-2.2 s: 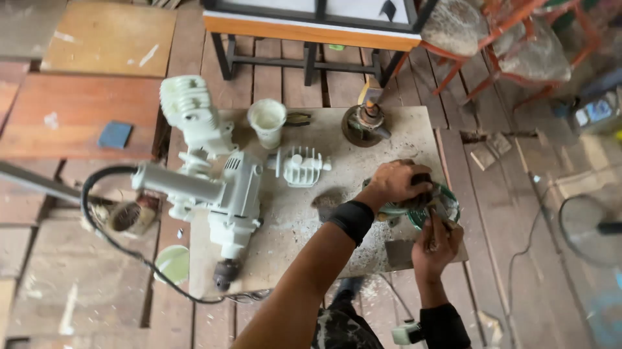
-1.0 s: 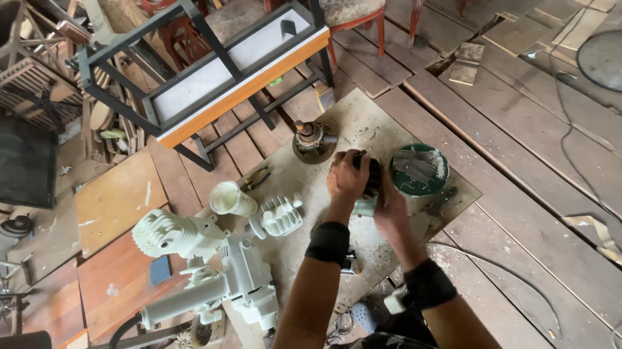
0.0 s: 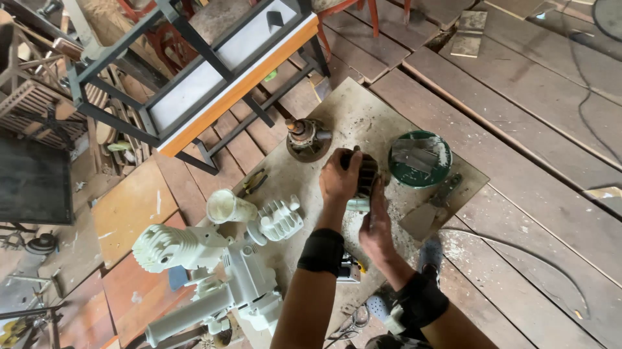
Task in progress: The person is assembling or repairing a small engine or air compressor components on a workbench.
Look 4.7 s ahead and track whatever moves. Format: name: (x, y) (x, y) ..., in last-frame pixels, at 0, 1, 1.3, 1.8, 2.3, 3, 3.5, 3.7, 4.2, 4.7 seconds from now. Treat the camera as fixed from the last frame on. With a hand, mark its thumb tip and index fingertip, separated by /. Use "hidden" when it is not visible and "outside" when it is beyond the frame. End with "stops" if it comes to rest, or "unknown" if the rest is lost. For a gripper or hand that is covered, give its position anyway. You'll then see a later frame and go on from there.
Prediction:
green compressor pump with dark finned head: (362, 181) (367, 182) (363, 182) (365, 180) (365, 180) (365, 180) (366, 182) (365, 182) (373, 178) (379, 180)
dark sanding block: (372, 202) (381, 176) (376, 204) (375, 211) (373, 207) (371, 204) (379, 172) (375, 199) (404, 184) (387, 173)
left hand: (359, 153)/(351, 154) (362, 153)/(352, 155) (361, 153)/(351, 155) (361, 153)/(351, 155) (361, 151)/(352, 153) (361, 153)/(353, 154) (359, 153)/(351, 154) (360, 154)/(353, 155) (378, 174)/(351, 144) (379, 185)/(354, 148)
right hand: (372, 211)/(377, 179) (385, 188)/(384, 153) (377, 208)/(383, 174) (376, 222)/(380, 184) (375, 211)/(384, 177) (370, 222)/(379, 187) (379, 182)/(380, 148) (382, 218)/(376, 191) (417, 196)/(414, 193) (402, 181)/(390, 171)

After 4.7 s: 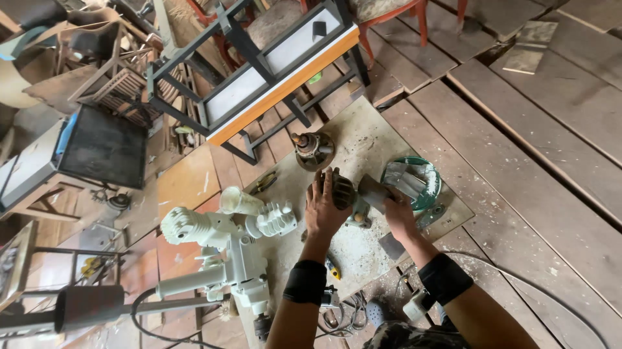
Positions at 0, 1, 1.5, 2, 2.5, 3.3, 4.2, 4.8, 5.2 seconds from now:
green compressor pump with dark finned head: (349, 199) (347, 199) (342, 201) (343, 200) (342, 198) (337, 196) (334, 195) (335, 202) (329, 205)
dark sanding block: (374, 192) (366, 187) (354, 188) (350, 188) (356, 179) (330, 179) (343, 178) (355, 186) (350, 188)
left hand: (350, 203)/(329, 167) (347, 184)/(328, 174) (320, 186)/(316, 175) (320, 188)/(316, 176) (321, 186)/(316, 175) (317, 184)/(310, 173) (320, 186)/(310, 177) (320, 185)/(318, 173) (302, 185)/(306, 175)
right hand: (386, 202)/(378, 190) (368, 192)/(365, 187) (355, 191)/(342, 177) (356, 193)/(340, 178) (363, 180)/(345, 175) (339, 176)/(322, 172) (357, 181)/(334, 176) (358, 189)/(344, 179) (353, 191)/(343, 182)

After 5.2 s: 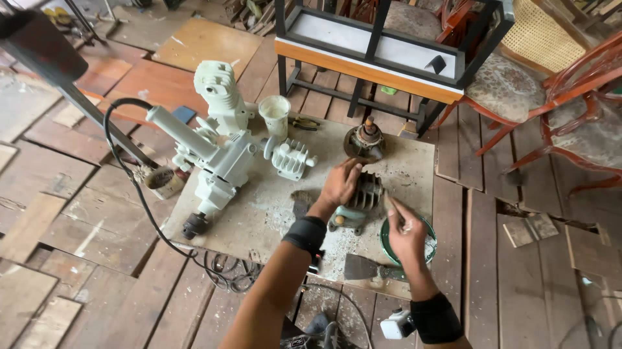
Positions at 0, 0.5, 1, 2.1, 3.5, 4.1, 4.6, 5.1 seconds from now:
dark sanding block: (391, 207) (364, 204) (362, 210) (357, 210) (364, 200) stops
left hand: (360, 165)/(366, 161) (352, 171)/(361, 168) (355, 171)/(362, 167) (348, 170)/(358, 167) (352, 166)/(362, 164) stops
right hand: (390, 211)/(391, 197) (376, 227)/(354, 206) (371, 222)/(351, 209) (363, 224)/(349, 209) (368, 217)/(357, 201) stops

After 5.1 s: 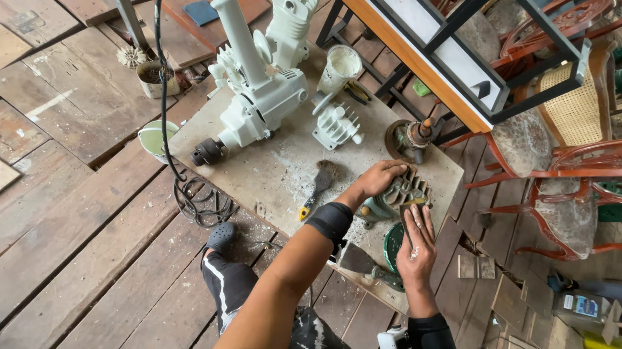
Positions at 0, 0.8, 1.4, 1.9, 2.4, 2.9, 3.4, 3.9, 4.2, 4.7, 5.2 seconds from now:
green compressor pump with dark finned head: (397, 195) (397, 194) (397, 193) (397, 192) (398, 193) (399, 195) (401, 198) (401, 202) (405, 204) (402, 208) (412, 218)
dark sanding block: (412, 212) (412, 212) (414, 210) (414, 209) (414, 210) (414, 212) (420, 212) (395, 280) (384, 277) (391, 273) (396, 241)
left hand: (403, 168)/(411, 168) (404, 167)/(411, 168) (404, 167)/(414, 168) (404, 166)/(415, 168) (404, 166)/(414, 167) (406, 169)/(415, 169) (407, 174)/(415, 177) (414, 178)/(418, 180) (419, 217)/(428, 184) (430, 212)/(423, 182) (425, 221)/(433, 184)
right hand: (408, 229)/(407, 210) (408, 228)/(408, 209) (408, 227)/(409, 207) (408, 226)/(410, 207) (408, 225)/(409, 207) (407, 228)/(410, 209) (414, 232)/(415, 210) (388, 280)/(397, 266) (382, 276)/(388, 264) (389, 274)/(396, 262) (399, 248)/(402, 237)

